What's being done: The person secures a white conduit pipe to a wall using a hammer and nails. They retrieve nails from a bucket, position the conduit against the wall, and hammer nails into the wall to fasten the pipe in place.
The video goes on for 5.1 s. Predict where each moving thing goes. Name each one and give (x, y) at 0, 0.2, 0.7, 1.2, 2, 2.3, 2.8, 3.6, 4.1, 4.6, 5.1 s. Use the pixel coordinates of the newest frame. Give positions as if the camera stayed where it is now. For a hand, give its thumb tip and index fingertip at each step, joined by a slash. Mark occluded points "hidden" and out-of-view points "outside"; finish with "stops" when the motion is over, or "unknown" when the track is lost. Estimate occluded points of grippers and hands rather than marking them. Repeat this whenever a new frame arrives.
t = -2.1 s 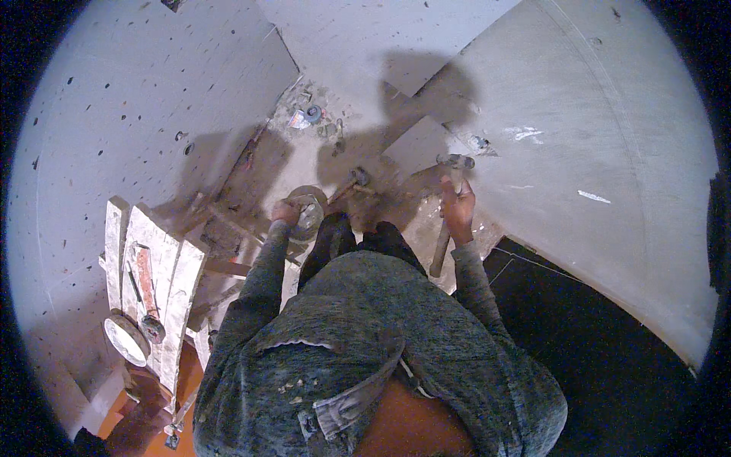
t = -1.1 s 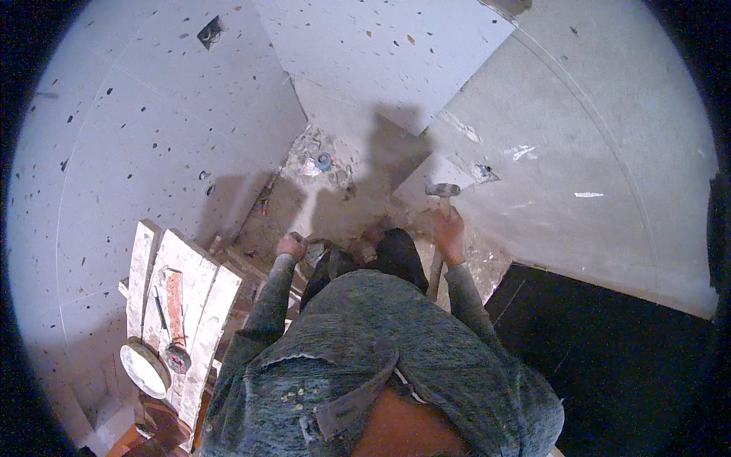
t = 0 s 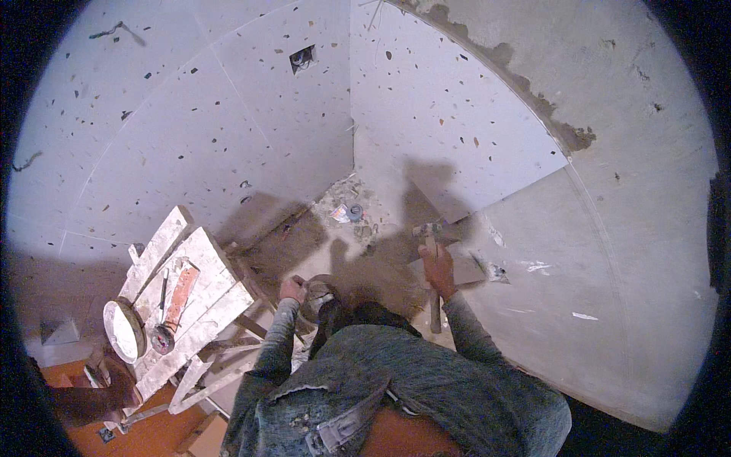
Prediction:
claw hammer with wooden handle: (434, 274) (426, 269) (407, 259) (387, 268) (375, 260) (395, 263) (447, 283) (446, 296) (422, 295) (428, 302) (430, 305)
left hand: (307, 285)/(304, 284) (298, 294)/(294, 292) (296, 298)/(289, 298) (319, 290)/(317, 289) (314, 282)/(311, 281) (319, 277)/(317, 277) (357, 245)/(354, 245) (379, 212)/(373, 206) (366, 284)/(361, 281) (371, 280)/(367, 277) (373, 237)/(369, 230)
right hand: (421, 251)/(427, 253) (410, 246)/(420, 240) (390, 236)/(401, 229) (373, 242)/(381, 246) (360, 236)/(373, 238) (382, 237)/(392, 237) (445, 256)/(448, 264) (440, 274)/(446, 280) (406, 284)/(420, 283) (411, 294)/(421, 290) (417, 297)/(424, 297)

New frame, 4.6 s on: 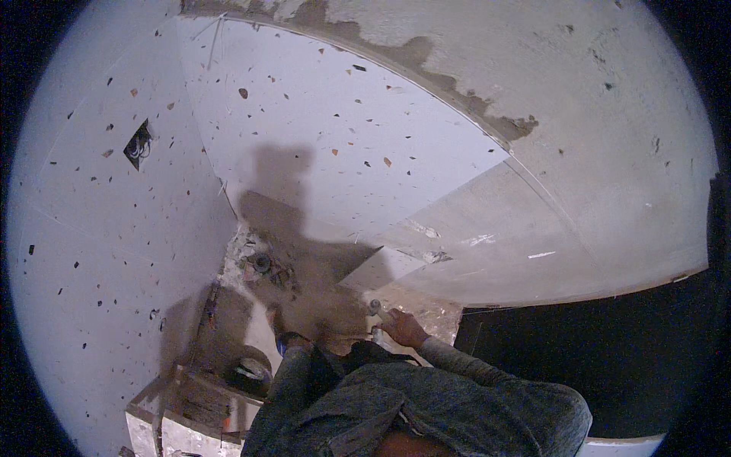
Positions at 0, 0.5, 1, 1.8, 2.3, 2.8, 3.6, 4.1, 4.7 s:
claw hammer with wooden handle: (396, 326) (385, 318) (380, 326) (378, 346) (403, 341) (382, 352) (384, 348) (377, 338) (395, 334)
left hand: (320, 325)/(313, 324) (297, 286)/(289, 281) (309, 301)/(299, 297) (261, 322)/(252, 315) (347, 221)/(337, 207) (469, 135)/(476, 116) (488, 141)/(492, 124) (367, 220)/(360, 208) (288, 298)/(283, 290)
right hand: (377, 329)/(382, 319) (380, 325)/(385, 318) (384, 335)/(384, 336) (402, 344)/(401, 344) (421, 337)/(419, 336) (406, 349)/(402, 348) (397, 345)/(395, 346) (395, 343)/(396, 344) (416, 340)/(413, 340)

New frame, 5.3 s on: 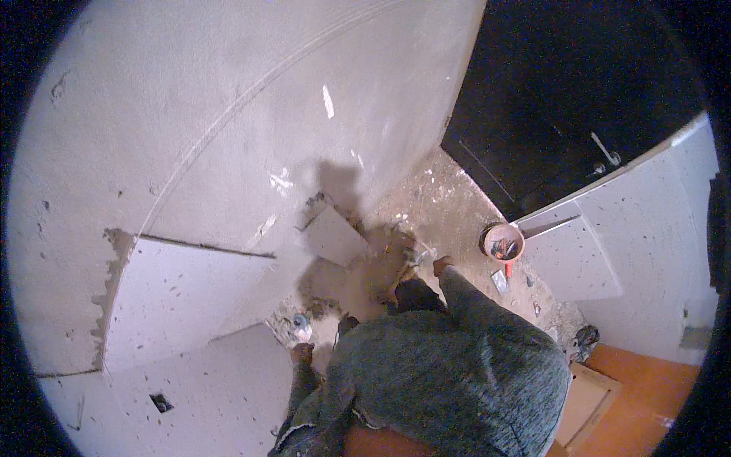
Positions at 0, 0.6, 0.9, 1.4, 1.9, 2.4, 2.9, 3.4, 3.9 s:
claw hammer with wooden handle: (427, 254) (406, 238) stops
small pink plastic bucket of tools: (503, 242) (503, 242) (503, 242) (503, 242) (503, 242) (503, 242) (498, 249) (496, 275) (514, 303)
left hand: (313, 346)/(308, 348) (311, 334)/(303, 336) (324, 319)/(318, 320) (325, 315)/(319, 316) (396, 269)/(394, 271) (441, 299)/(434, 287) (451, 298)/(445, 289) (447, 246)/(449, 236) (595, 163)/(610, 152)
right hand: (431, 266)/(432, 269) (433, 283)/(434, 280) (472, 288)/(475, 291) (476, 293)/(477, 293) (508, 318)/(508, 318) (503, 289)/(503, 293) (503, 256)/(507, 261) (494, 297)/(494, 298) (490, 318)/(491, 320)

